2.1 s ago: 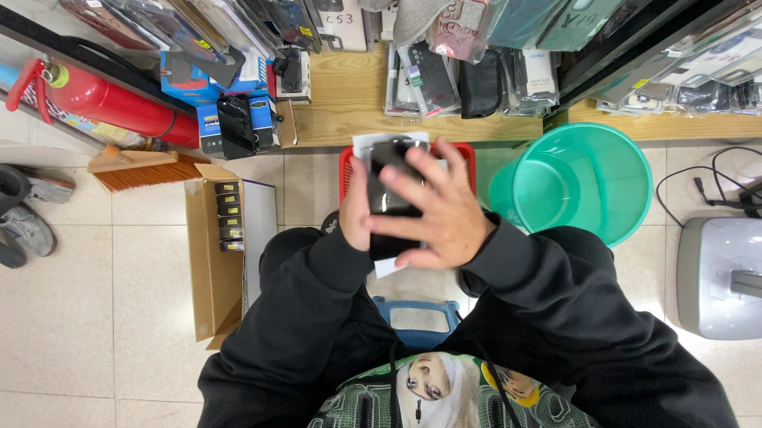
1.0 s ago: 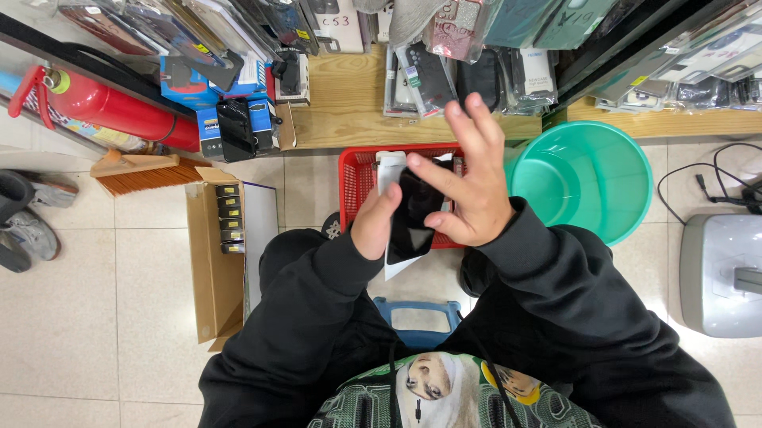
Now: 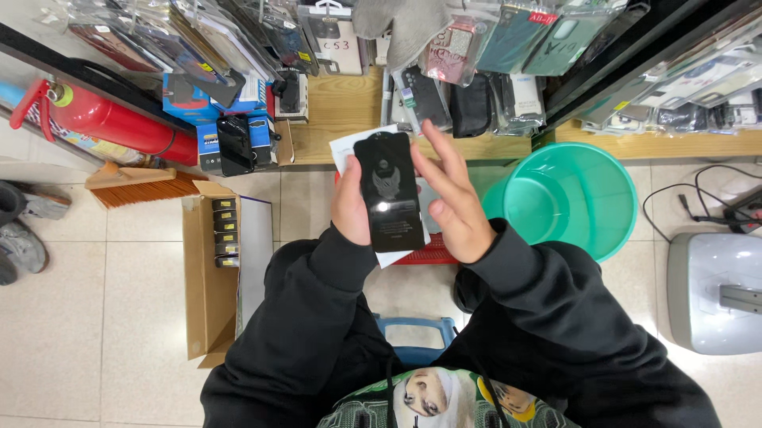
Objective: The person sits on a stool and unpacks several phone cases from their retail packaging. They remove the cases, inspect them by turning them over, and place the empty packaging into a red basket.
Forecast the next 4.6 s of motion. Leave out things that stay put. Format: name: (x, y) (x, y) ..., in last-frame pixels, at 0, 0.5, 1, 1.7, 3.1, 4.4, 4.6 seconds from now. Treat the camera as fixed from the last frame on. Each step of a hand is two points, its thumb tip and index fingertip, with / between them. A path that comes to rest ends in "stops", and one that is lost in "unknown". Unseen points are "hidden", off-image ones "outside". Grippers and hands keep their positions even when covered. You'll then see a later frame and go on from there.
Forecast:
black glass screen protector with eagle print: (389, 193) (372, 163) (344, 157) (342, 169) (416, 194) (498, 184) (497, 181)
white paper sleeve: (380, 197) (369, 165) (343, 165) (345, 179) (403, 214) (392, 195) (394, 194)
left hand: (356, 158)/(396, 146) (335, 133)/(392, 118) (287, 130)/(333, 105) (287, 143)/(316, 110) (435, 234)/(424, 146) (417, 193)/(382, 133) (420, 196)/(385, 136)
right hand: (432, 204)/(412, 151) (435, 206)/(404, 166) (413, 254)/(387, 199) (411, 261)/(393, 203) (457, 232)/(422, 183) (568, 134)/(498, 104) (562, 131)/(494, 104)

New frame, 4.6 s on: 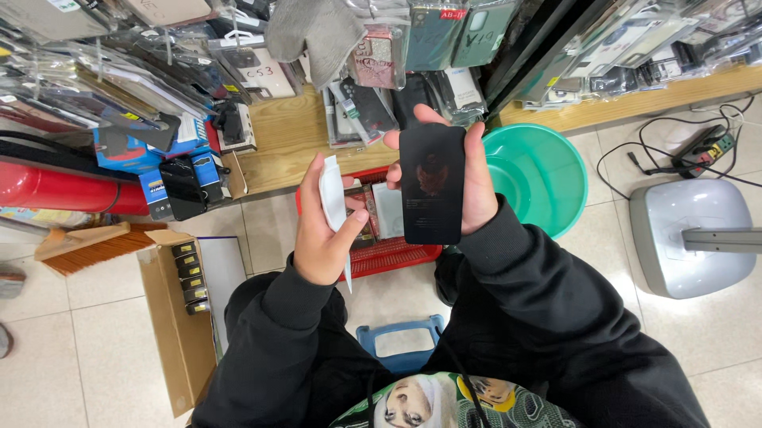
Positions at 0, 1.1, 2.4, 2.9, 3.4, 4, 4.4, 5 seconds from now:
black glass screen protector with eagle print: (432, 184) (378, 197) (333, 211) (358, 208) (421, 186) (403, 193) (402, 192) (425, 157)
white paper sleeve: (337, 214) (359, 218) (335, 244) (343, 240) (347, 212) (364, 213) (363, 234) (362, 230)
left hand: (362, 212)/(317, 158) (400, 232)/(347, 170) (297, 210)/(364, 193) (347, 214)/(342, 162) (335, 193)/(350, 190) (366, 207)/(367, 211) (368, 206)/(367, 190) (359, 205)/(362, 200)
right hand: (480, 126)/(415, 109) (404, 182)/(384, 139) (388, 184)/(368, 162) (374, 206)/(376, 142) (444, 165)/(423, 100) (416, 178)/(417, 102) (415, 173)/(411, 107) (454, 132)/(444, 105)

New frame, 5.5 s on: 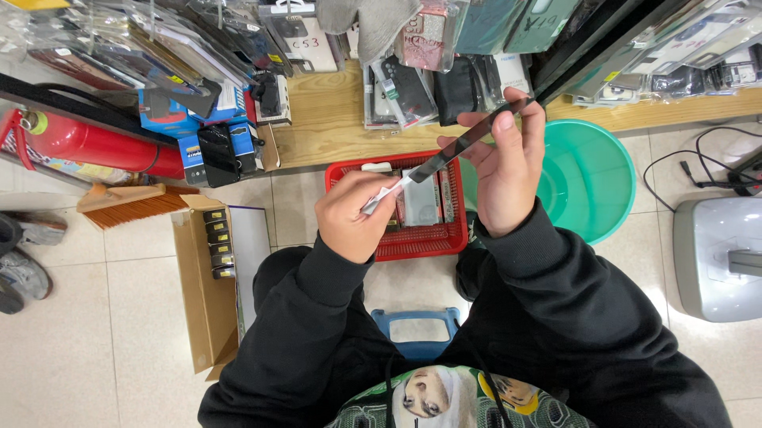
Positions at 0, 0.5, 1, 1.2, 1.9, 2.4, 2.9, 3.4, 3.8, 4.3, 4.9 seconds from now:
black glass screen protector with eagle print: (468, 139) (464, 140) (436, 152) (408, 154) (393, 171) hidden hidden hidden hidden hidden hidden
white paper sleeve: (386, 194) (381, 195) (384, 200) (400, 198) (395, 226) (401, 208) (401, 216) (360, 182) (364, 167) (412, 194) (359, 176)
left hand: (397, 185)/(397, 178) (391, 186)/(392, 177) (398, 188)/(398, 180) (396, 180)/(399, 180) (393, 177)/(390, 192) (410, 187)/(399, 192) (412, 193)/(399, 195) (340, 146)/(338, 161) (349, 159)/(353, 166) (414, 188)/(395, 196) (336, 144)/(342, 148)
right hand: (502, 118)/(504, 104) (493, 121)/(500, 100) (440, 146)/(489, 95) (416, 155)/(438, 97) (403, 209)/(400, 163) (414, 190)/(416, 161) (412, 191)/(412, 187) (377, 236)/(383, 242) (371, 221)/(372, 236) (436, 149)/(426, 169) (386, 200)/(402, 213)

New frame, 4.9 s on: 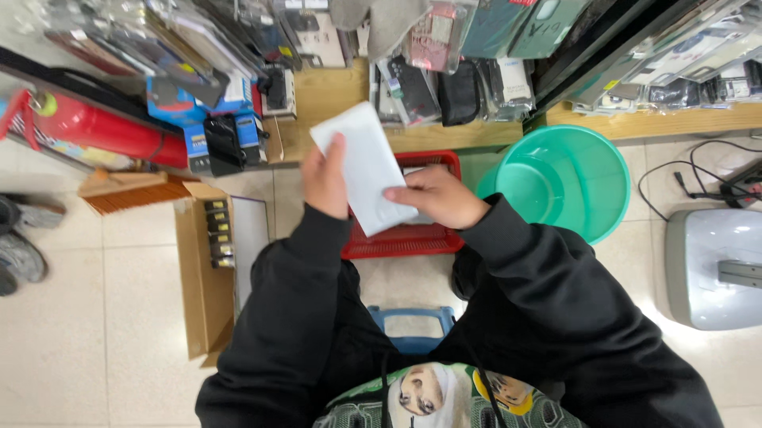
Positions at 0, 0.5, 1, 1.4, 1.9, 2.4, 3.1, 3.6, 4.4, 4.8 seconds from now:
white paper sleeve: (364, 168) (382, 136) (380, 194) (384, 187) (379, 181) (380, 192) stops
white paper sleeve: (420, 198) (420, 198) (420, 198) (420, 198) (420, 198) (420, 190) (442, 192) (374, 89) (374, 180) (387, 186)
left hand: (343, 136)/(349, 140) (380, 147)/(372, 134) (376, 208)/(366, 198) (382, 206)/(372, 191) (403, 203)/(376, 182) (434, 212)/(413, 184) (440, 199)/(433, 201) (390, 133)/(382, 103) (320, 155)/(413, 155) (353, 165)/(406, 163)
right hand: (390, 192)/(405, 206) (392, 176)/(402, 196) (450, 156)/(446, 165) (459, 147)/(455, 146) (481, 202)/(476, 196) (461, 197)/(458, 191) (465, 175)/(461, 175) (406, 137)/(404, 157) (369, 214)/(372, 231) (375, 213)/(373, 211)

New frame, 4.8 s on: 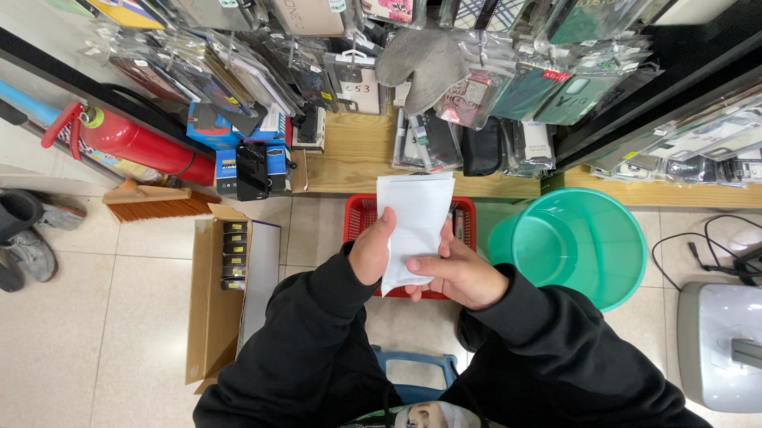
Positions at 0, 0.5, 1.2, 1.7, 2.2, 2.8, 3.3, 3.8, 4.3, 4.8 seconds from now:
white paper sleeve: (412, 232) (407, 235) (403, 241) (448, 309) (458, 309) (452, 271) (426, 255) (414, 253) (391, 235) (388, 234)
black glass screen protector with eagle print: hidden hidden (410, 173) (472, 235) (491, 218) (454, 233) (432, 247) (420, 246) (397, 230) (395, 231)
left hand: (388, 214)/(438, 217) (373, 199)/(450, 210) (373, 205)/(436, 224) (425, 279)/(501, 302) (445, 287)/(512, 308) (423, 212)/(488, 226) (405, 212)/(458, 219) (395, 217)/(430, 202) (360, 195)/(415, 187) (361, 204)/(414, 193)
right hand: (404, 263)/(400, 259) (402, 278)/(399, 278) (426, 266)/(429, 269) (520, 250)/(449, 204) (556, 183)/(501, 152) (513, 166)/(464, 151) (492, 203)/(459, 165) (439, 257)/(432, 188) (411, 301)/(389, 246) (415, 311)/(391, 253)

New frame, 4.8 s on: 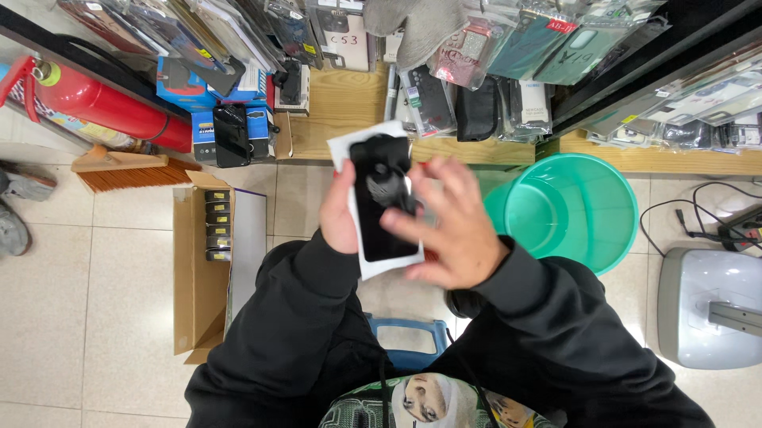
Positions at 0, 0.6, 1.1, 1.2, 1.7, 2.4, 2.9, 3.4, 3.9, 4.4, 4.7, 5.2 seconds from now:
white paper sleeve: (377, 201) (381, 206) (369, 203) (380, 213) (406, 235) (380, 213) (400, 233) (406, 239) (397, 225) (388, 217) (356, 193) (339, 184)
black glass screen protector with eagle print: (386, 197) (388, 203) (377, 200) (389, 211) (417, 236) (389, 206) (412, 230) (418, 237) (405, 219) (400, 211) (364, 185) (342, 176)
left hand: (348, 168)/(406, 156) (345, 162)/(408, 159) (337, 151)/(405, 156) (349, 163)/(421, 164) (392, 202)/(434, 196) (348, 164)/(418, 166) (379, 186)/(434, 186) (400, 207)/(438, 204) (375, 181)/(429, 181) (373, 169)/(401, 160) (327, 149)/(370, 151) (300, 152)/(357, 134)
right hand: (406, 282)/(381, 222) (389, 290)/(364, 230) (386, 305)/(352, 258) (394, 294)/(359, 248) (445, 243)/(425, 175) (391, 297)/(355, 256) (419, 265)/(389, 217) (434, 250)/(412, 187) (442, 231)/(434, 158) (438, 216)/(425, 151) (414, 255)/(389, 191) (419, 272)/(384, 216)

